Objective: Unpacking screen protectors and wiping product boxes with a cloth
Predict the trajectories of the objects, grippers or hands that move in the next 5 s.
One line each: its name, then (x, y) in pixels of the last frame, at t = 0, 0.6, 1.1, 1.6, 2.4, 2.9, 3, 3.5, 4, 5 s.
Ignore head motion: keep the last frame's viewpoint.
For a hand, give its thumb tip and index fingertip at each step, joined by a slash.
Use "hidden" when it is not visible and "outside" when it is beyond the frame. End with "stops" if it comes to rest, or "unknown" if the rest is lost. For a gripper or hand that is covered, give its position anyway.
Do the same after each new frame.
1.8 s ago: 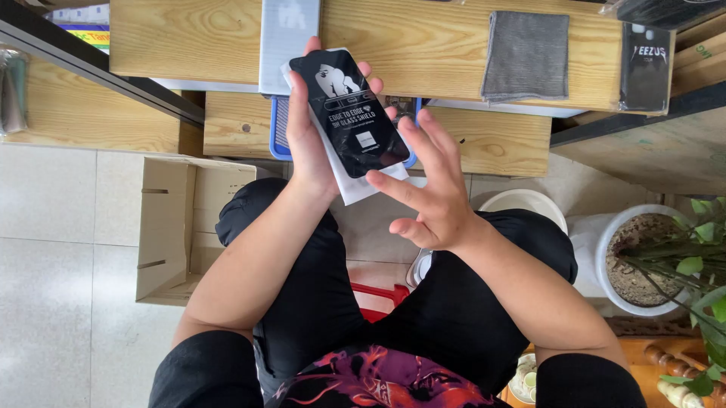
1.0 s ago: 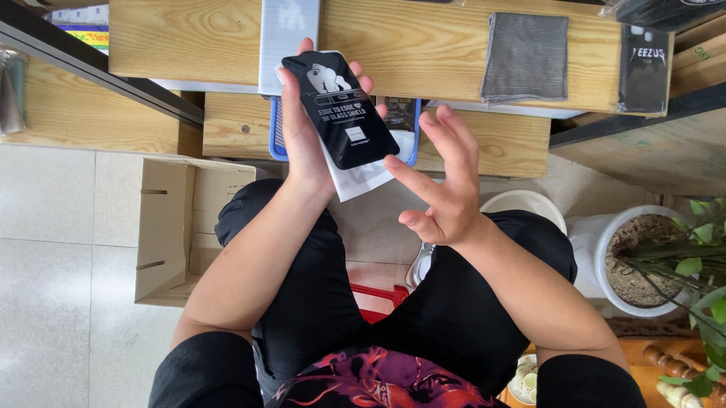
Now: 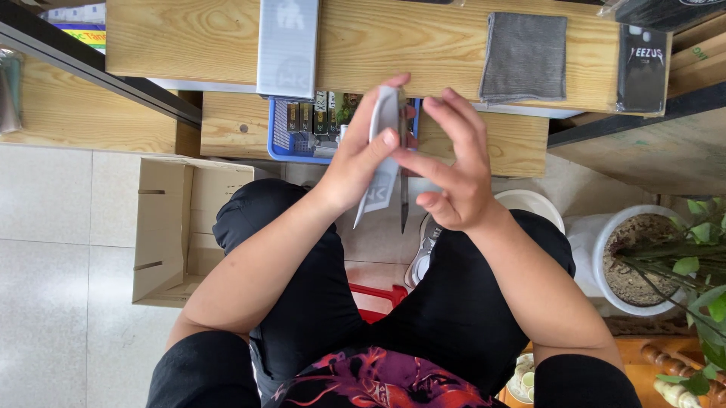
black glass screen protector: (404, 159) (417, 159) (450, 146) (465, 145) stops
white paper sleeve: (381, 153) (404, 142) (385, 138) (377, 137) (383, 144) stops
left hand: (393, 135)/(406, 80) (442, 180)/(425, 86) (382, 111)/(406, 82) (389, 101)/(399, 106) (389, 106)/(427, 104) (389, 105)/(408, 108) (390, 107)/(411, 110) (399, 100)/(418, 109) (403, 91)/(411, 98) (386, 105)/(411, 114)
right hand: (430, 203)/(393, 153) (433, 166)/(446, 90) (498, 106)/(432, 90) (541, 112)/(435, 109) (530, 107)/(450, 118) (526, 99)/(450, 114) (524, 100)/(456, 116) (519, 99)/(442, 108) (518, 100)/(435, 109) (516, 108)/(437, 124)

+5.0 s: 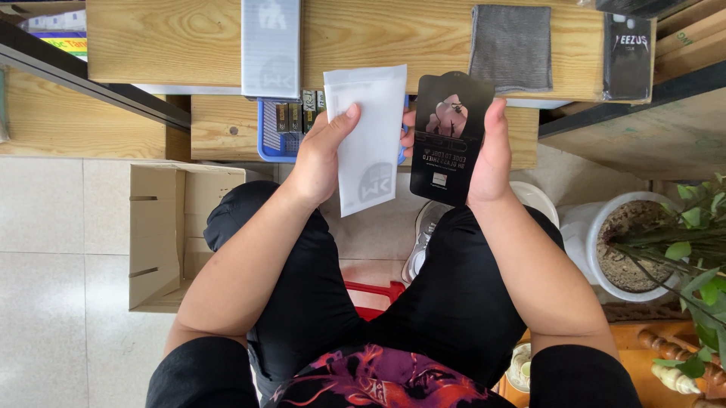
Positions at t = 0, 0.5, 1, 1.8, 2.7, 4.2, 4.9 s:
black glass screen protector: (450, 139) (454, 135) (494, 103) (471, 107) hidden hidden hidden
white paper sleeve: (368, 138) (368, 131) (374, 168) (382, 140) (374, 164) (391, 167) (371, 134)
left hand: (369, 102)/(395, 110) (361, 107)/(370, 105) (381, 130)/(387, 120) (396, 137)/(399, 136) (387, 124)/(395, 121) (400, 134)/(405, 133) (321, 81)/(330, 104)
right hand: (500, 101)/(423, 119) (507, 98)/(435, 110) (570, 88)/(551, 41) (542, 79)/(511, 67) (390, 147)/(394, 105) (424, 119)/(439, 87) (370, 192)/(369, 206)

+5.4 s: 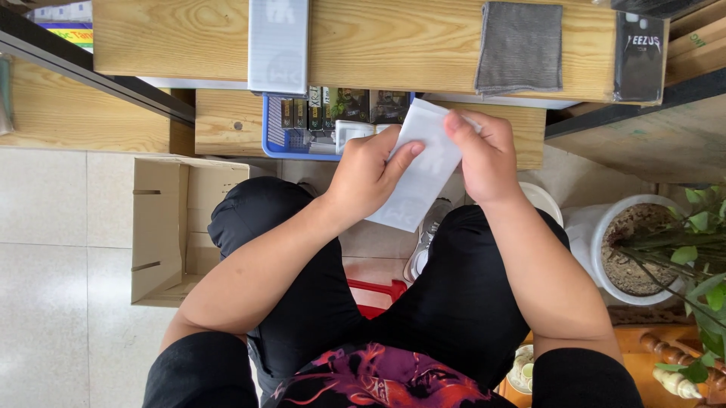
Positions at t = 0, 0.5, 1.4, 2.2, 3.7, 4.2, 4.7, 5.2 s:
white paper sleeve: (417, 165) (401, 178) (364, 100) (287, 26) hidden hidden hidden hidden
stack of white sleeved screen protectors: (278, 39) (278, 39) (278, 39) (286, 40) (416, 45) (423, 34) (424, 43) (413, 55)
left hand: (417, 144)/(401, 159) (408, 130)/(405, 142) (336, 71)/(334, 46) (275, 43)/(270, 22) (416, 88)/(376, 9) (418, 71)/(385, 7) (414, 88)/(385, 16) (406, 66)/(384, 43)
right hand: (450, 118)/(440, 140) (421, 128)/(417, 136) (382, 155)/(388, 188) (379, 179)/(374, 179) (425, 64)/(425, 36) (425, 49)/(435, 22) (416, 58)/(436, 25) (417, 75)/(416, 57)

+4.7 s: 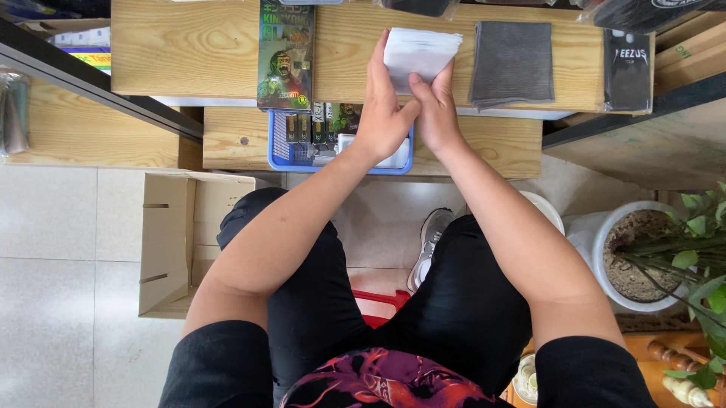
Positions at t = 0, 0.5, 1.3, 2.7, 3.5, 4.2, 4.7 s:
stack of white sleeved screen protectors: (420, 59) (409, 70) (415, 109) (412, 117) (390, 121) stops
left hand: (412, 101)/(383, 35) (403, 81)/(383, 60) (413, 122)/(388, 102) (407, 121)/(384, 104) (384, 110)/(388, 78) (387, 134)/(404, 106) (375, 113)/(394, 100)
right hand: (414, 73)/(432, 42) (415, 88)/(413, 72) (409, 120)/(416, 120) (418, 132)/(417, 130) (395, 163)/(392, 176) (393, 166)/(387, 189) (392, 167)/(386, 193)

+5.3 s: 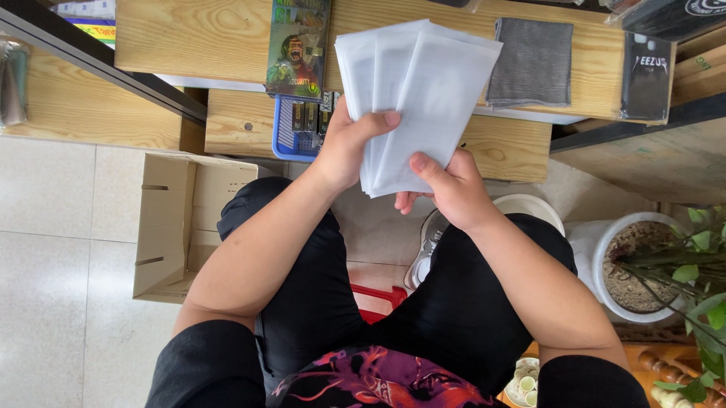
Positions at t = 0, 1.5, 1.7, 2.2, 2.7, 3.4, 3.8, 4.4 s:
stack of white sleeved screen protectors: (413, 107) (418, 89) (418, 87) (424, 82) (431, 76) (463, 64) (455, 69) (441, 43)
left hand: (403, 122)/(405, 95) (365, 84)/(379, 86) (374, 81)/(383, 93) (354, 82)/(390, 79) (363, 78)/(389, 63) (364, 73)/(381, 75) (388, 93)/(396, 59) (427, 69)/(420, 40)
right hand: (412, 151)/(401, 174) (427, 141)/(409, 157) (432, 137)/(412, 156) (441, 134)/(418, 133) (449, 130)/(423, 132) (467, 120)/(445, 122) (442, 126)/(439, 139) (423, 72)/(447, 47)

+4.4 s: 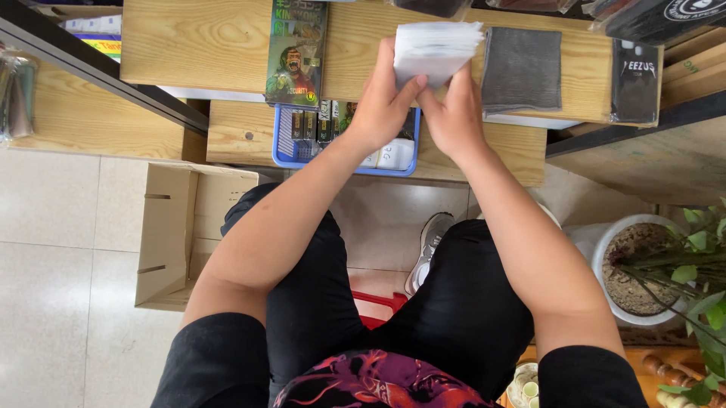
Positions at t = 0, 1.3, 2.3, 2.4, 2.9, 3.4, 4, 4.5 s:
stack of white sleeved screen protectors: (433, 52) (418, 53) (465, 84) (467, 84) (453, 92) (535, 63) (475, 110) (456, 105)
green holographic product box: (297, 51) (297, 51) (304, 39) (331, 56) (403, 150) (392, 135) (392, 140) (396, 139)
left hand: (421, 77)/(413, 50) (417, 79)/(398, 37) (331, 83)/(279, 28) (348, 99)/(307, 39) (402, 167)/(399, 76) (370, 138)/(372, 100) (374, 138)/(386, 92) (377, 141)/(399, 104)
right hand: (417, 80)/(439, 57) (415, 79)/(429, 50) (447, 98)/(447, 92) (452, 97)/(449, 87) (439, 110)/(436, 91) (522, 78)/(522, 39) (444, 125)/(459, 101) (423, 129)/(437, 101)

